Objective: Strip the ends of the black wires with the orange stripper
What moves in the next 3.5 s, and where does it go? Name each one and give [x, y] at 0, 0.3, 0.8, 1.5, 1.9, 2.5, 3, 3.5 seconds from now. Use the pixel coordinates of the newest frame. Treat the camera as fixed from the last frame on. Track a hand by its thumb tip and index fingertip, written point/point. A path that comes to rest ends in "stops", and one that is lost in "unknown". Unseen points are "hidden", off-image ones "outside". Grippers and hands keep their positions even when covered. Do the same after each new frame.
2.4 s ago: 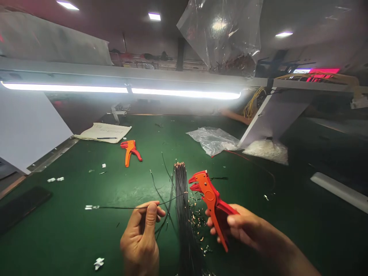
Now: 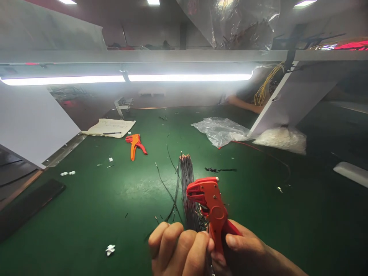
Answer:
orange and red wire stripper: [216, 212] [217, 212] [217, 209] [221, 206] [225, 215] [227, 219] [230, 219] [228, 222]
black wire with metal terminal: hidden hidden hidden hidden [140, 203] [152, 201] [154, 200] [155, 201]
left hand: [201, 235]/[208, 238] [202, 236]/[207, 238] [200, 234]/[209, 237] [178, 217]/[186, 216] [162, 201]/[168, 204] [172, 202]/[176, 212] [173, 201]/[177, 212] [182, 204]/[184, 217]
right hand: [228, 239]/[212, 249] [227, 236]/[218, 250] [223, 229]/[220, 248] [233, 234]/[215, 245] [248, 256]/[218, 258] [248, 264]/[226, 273] [232, 231]/[232, 270] [247, 265]/[229, 274]

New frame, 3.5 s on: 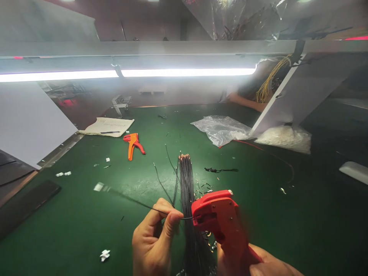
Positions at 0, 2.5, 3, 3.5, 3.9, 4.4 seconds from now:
black wire with metal terminal: [149, 208] [177, 213] [175, 213] [171, 213] [166, 212] [163, 214]
left hand: [178, 211]/[181, 224] [176, 206]/[184, 217] [181, 207]/[183, 223] [183, 205]/[181, 225] [181, 204]/[179, 223] [180, 207]/[178, 229]

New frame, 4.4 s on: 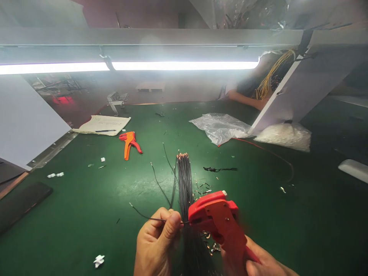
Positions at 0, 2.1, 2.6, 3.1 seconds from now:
orange and red wire stripper: hidden hidden [249, 200] [222, 197]
black wire with metal terminal: [159, 220] [148, 225] hidden hidden

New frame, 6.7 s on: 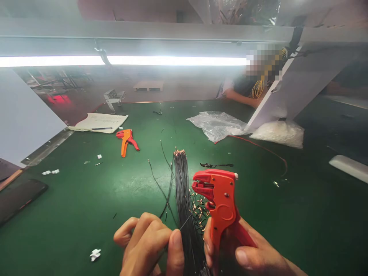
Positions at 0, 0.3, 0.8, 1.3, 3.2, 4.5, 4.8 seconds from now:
orange and red wire stripper: [223, 209] [221, 215] [215, 218] [212, 220] [228, 195] [243, 191] [242, 191]
right hand: [241, 260]/[210, 234] [242, 273]/[204, 240] [242, 269]/[201, 242] [235, 269]/[205, 254] [235, 223]/[209, 206] [244, 213]/[227, 198] [242, 213]/[227, 198]

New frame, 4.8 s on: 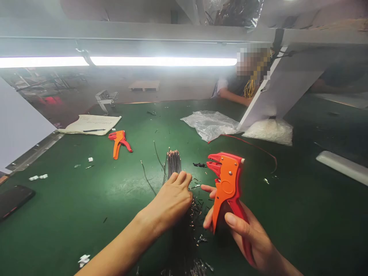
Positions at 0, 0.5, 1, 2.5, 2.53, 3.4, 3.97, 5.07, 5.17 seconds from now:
orange and red wire stripper: [228, 190] [224, 191] [223, 191] [214, 201] [213, 201] [210, 208] [224, 194] stops
left hand: [188, 197]/[185, 201] [196, 199]/[197, 205] [195, 201]/[197, 206] [196, 201]/[195, 220] [195, 201]/[195, 220] [195, 207]/[195, 227] [175, 198]/[179, 203] unknown
right hand: [228, 212]/[215, 197] [224, 216]/[210, 205] [227, 216]/[211, 203] [223, 251]/[194, 229] [221, 250]/[195, 230] [217, 236]/[198, 237] [226, 219]/[207, 209] stops

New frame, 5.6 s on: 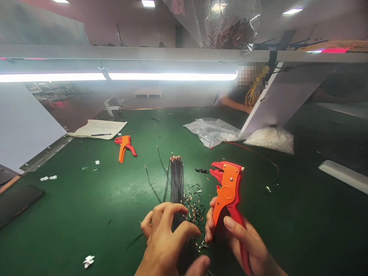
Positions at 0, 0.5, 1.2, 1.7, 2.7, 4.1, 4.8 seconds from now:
orange and red wire stripper: [228, 195] [233, 193] [217, 205] [219, 203] [214, 213] [213, 230] [209, 232]
thin black wire: hidden hidden hidden [192, 227] [149, 191] [153, 198] [154, 198]
left hand: [191, 248]/[197, 238] [187, 231]/[193, 231] [177, 208]/[180, 230] [185, 213]/[188, 216] [164, 194]/[165, 199] [158, 198]/[162, 202] [159, 199]/[164, 203]
right hand: [227, 215]/[213, 208] [230, 209]/[218, 202] [217, 232]/[200, 217] [221, 232]/[207, 218] [219, 273]/[196, 227] outside/[193, 265] outside/[190, 263]

